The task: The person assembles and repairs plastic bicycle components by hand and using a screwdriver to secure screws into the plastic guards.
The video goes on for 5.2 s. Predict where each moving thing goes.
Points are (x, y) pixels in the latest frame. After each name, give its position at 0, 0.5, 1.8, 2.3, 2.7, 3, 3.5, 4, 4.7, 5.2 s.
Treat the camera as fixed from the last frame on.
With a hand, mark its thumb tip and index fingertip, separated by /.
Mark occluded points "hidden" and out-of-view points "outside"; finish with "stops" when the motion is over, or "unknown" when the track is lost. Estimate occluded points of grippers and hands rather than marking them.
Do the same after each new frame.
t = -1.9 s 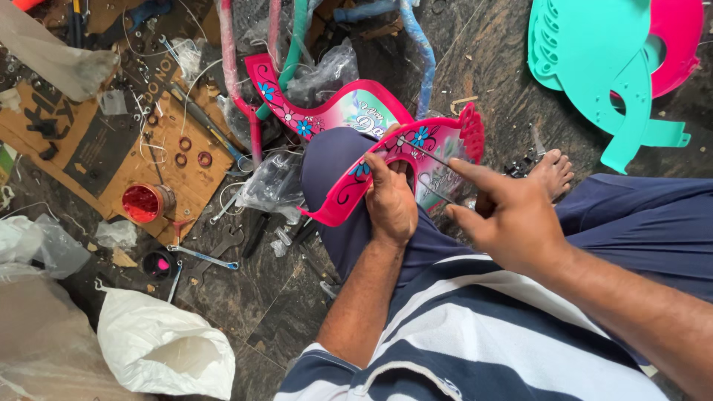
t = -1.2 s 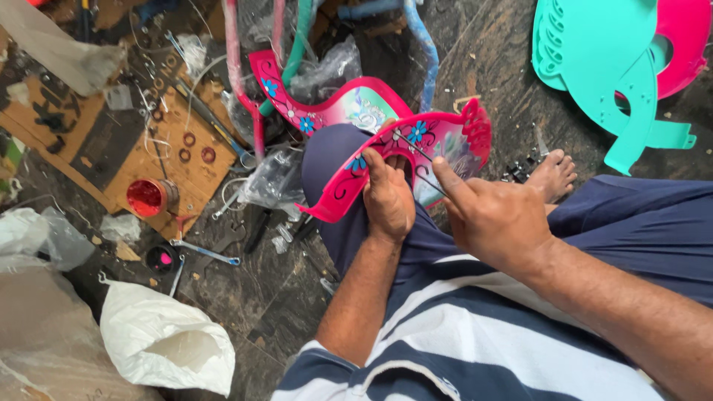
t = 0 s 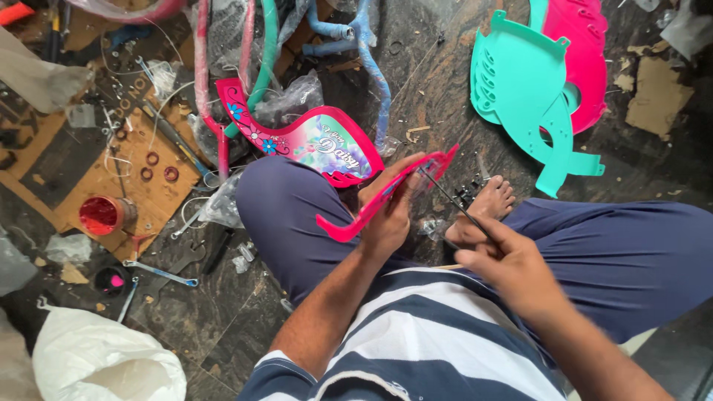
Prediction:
pink floral chain guard: (410, 178) (382, 140) (280, 142) stops
thin metal tool with hooked end: (462, 209) hidden (712, 140) outside (625, 193) (558, 203) (469, 216) (404, 232) (395, 230) (389, 229)
teal floral chain guard: (526, 87) (526, 87) (510, 115) (540, 78) (525, 44) (453, 75) (423, 140) (372, 169) (383, 173) (378, 169)
left hand: (415, 178)/(415, 160) (311, 108)/(324, 111) (495, 171)/(478, 173) (525, 136)/(514, 135) (476, 93)/(474, 95) (433, 140)/(435, 128) (383, 191)/(384, 173) (349, 206)/(349, 185) (358, 212)/(359, 189) (359, 214)/(355, 189)
right hand: (458, 258)/(459, 216) (557, 201)/(581, 166) outside/(681, 182) outside/(687, 174) (599, 123)/(588, 131) (465, 156)/(470, 139) (458, 220)/(450, 201) (425, 282)/(418, 232) (415, 272)/(404, 227) (400, 266)/(395, 225)

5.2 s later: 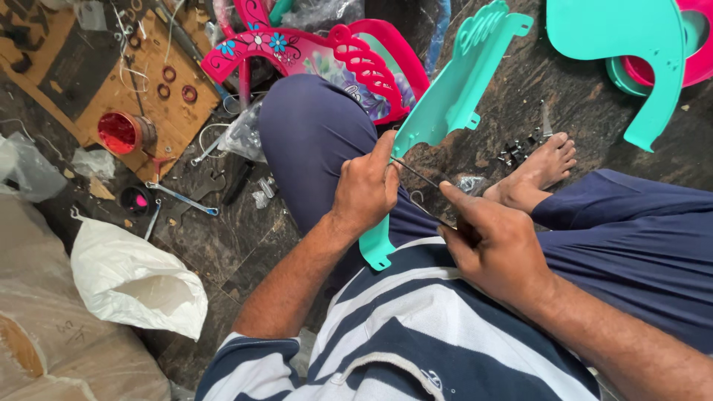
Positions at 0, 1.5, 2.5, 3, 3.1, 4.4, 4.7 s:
thin metal tool with hooked end: (435, 186) (461, 170) (437, 161) (496, 168) (499, 167) (536, 161) (478, 174)
teal floral chain guard: (440, 106) (454, 110) (435, 106) (462, 103) (446, 103) (425, 92) (407, 130)
left hand: (397, 164)/(397, 131) (400, 179)/(403, 127) (397, 179)/(397, 127) (409, 156)/(424, 137) (408, 167)/(421, 126) (380, 116)/(365, 67) (389, 143)/(380, 108)
right hand: (443, 233)/(444, 183) (479, 229)/(476, 171) (470, 205)/(448, 162) (559, 232)/(530, 183) (570, 220)/(590, 158) (542, 188)/(520, 177) (488, 233)/(492, 176)

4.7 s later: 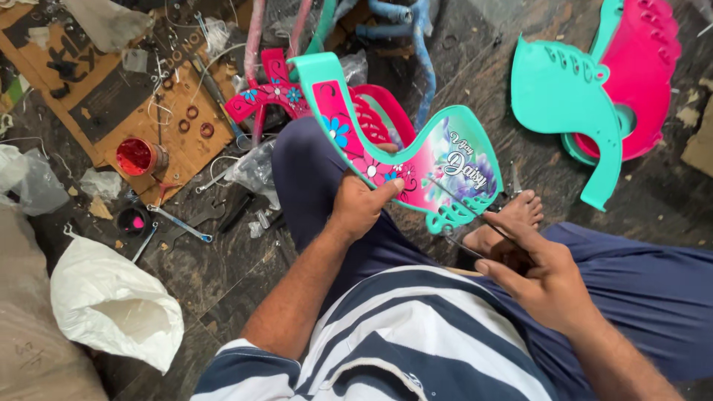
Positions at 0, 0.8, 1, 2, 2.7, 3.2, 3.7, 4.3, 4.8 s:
thin metal tool with hooked end: (477, 216) (442, 220) (442, 222) (436, 226) (443, 223) (441, 216) (435, 215) (457, 231) (429, 237)
teal floral chain guard: (418, 173) (419, 194) (418, 196) (422, 200) (419, 203) (416, 202) (410, 201) (424, 216) (421, 207)
left hand: (401, 181)/(396, 152) (400, 198)/(399, 175) (400, 200)/(400, 176) (403, 203)/(403, 181) (402, 208)/(405, 190) (402, 211)/(403, 187) (399, 211)/(400, 184) (402, 217)/(397, 195) (395, 216)/(395, 200)
right hand: (484, 269)/(489, 219) (460, 271)/(455, 220) (459, 271)/(454, 220) (481, 270)/(453, 231) (457, 270)/(453, 222) (450, 259)/(442, 217) (440, 256)/(437, 217) (480, 275)/(468, 224) (455, 287)/(444, 237)

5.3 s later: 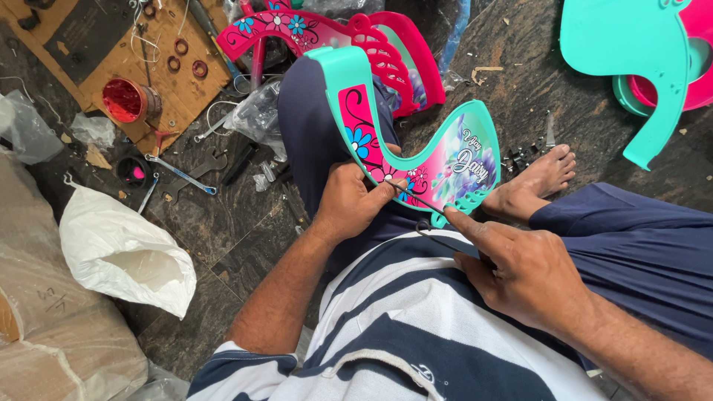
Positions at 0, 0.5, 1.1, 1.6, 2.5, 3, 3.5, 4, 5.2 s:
thin metal tool with hooked end: (435, 208) (435, 202) (410, 193) hidden hidden outside (535, 157) (416, 173) (412, 163)
teal floral chain guard: (429, 176) (431, 174) (428, 170) (380, 71) outside outside stops
teal floral chain guard: (633, 39) (633, 39) (633, 39) (633, 39) (611, 12) (571, 107) (423, 149) (397, 154) (402, 156)
left hand: (397, 187)/(401, 171) (393, 182)/(393, 153) (392, 174)/(392, 152) (331, 86)/(322, 75) (326, 28)/(290, 3) (572, 111)/(644, 54) (388, 138)/(382, 107) (358, 150)/(354, 123) (373, 158)/(367, 121)
right hand: (461, 264)/(448, 205) (445, 247)/(437, 199) (459, 233)/(427, 191) outside (664, 106)/(681, 96) outside (541, 205)/(560, 130) (443, 226)/(425, 170) (457, 208)/(417, 158)

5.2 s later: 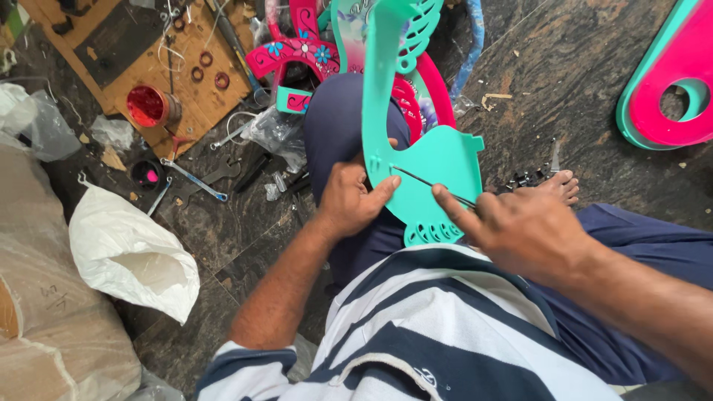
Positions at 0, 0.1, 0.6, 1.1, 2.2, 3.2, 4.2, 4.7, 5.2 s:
thin metal tool with hooked end: (432, 186) (438, 185) (456, 197) (427, 190) (426, 184) (571, 141) (508, 184) (468, 178) (452, 181)
teal floral chain guard: (418, 178) (417, 180) (418, 178) (419, 177) (417, 175) (445, 171) (438, 152) (423, 157) (425, 159)
left hand: (397, 178)/(394, 144) (397, 180)/(394, 146) (396, 168)/(395, 149) (393, 160)/(384, 136) (393, 169)/(379, 140) (421, 167)/(416, 139) (420, 153)/(420, 158) (389, 159)/(392, 155) (400, 164)/(404, 169)
right hand: (471, 231)/(437, 181) (470, 234)/(444, 176) (491, 251)/(468, 194) (466, 238)/(439, 189) (437, 237)/(429, 185) (511, 214)/(511, 176) (522, 242)/(524, 172) (481, 244)/(474, 178) (480, 246)/(462, 179)

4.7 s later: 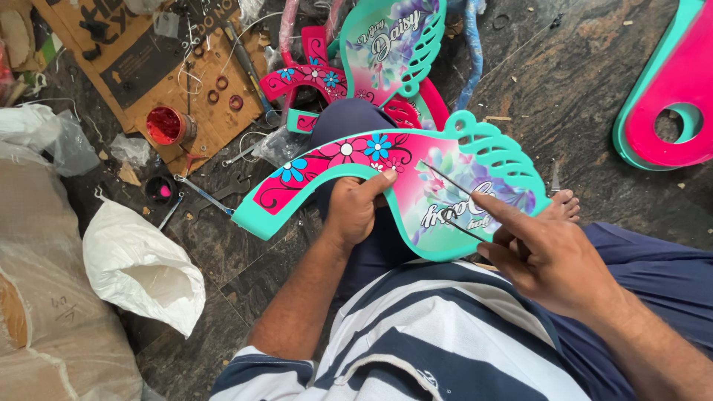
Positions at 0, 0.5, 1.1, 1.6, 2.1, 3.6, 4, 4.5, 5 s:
thin metal tool with hooked end: (466, 193) (449, 195) (441, 198) (438, 197) (435, 187) (457, 124) (474, 207) (444, 211) (441, 212)
teal floral chain guard: (423, 173) (425, 174) (431, 177) (430, 177) (432, 181) (481, 210) (434, 153) stops
left hand: (390, 174)/(393, 171) (400, 179)/(405, 184) (404, 177)/(412, 185) (410, 180)/(418, 186) (416, 180)/(423, 179) (405, 197)/(397, 144) (399, 193)/(402, 174) stops
right hand: (480, 257)/(471, 192) (478, 258)/(459, 193) (463, 257)/(447, 197) (468, 254)/(447, 198) (472, 248)/(443, 190) (466, 178)/(446, 151) (495, 255)/(484, 204) (466, 263)/(456, 211) (462, 267)/(450, 213)

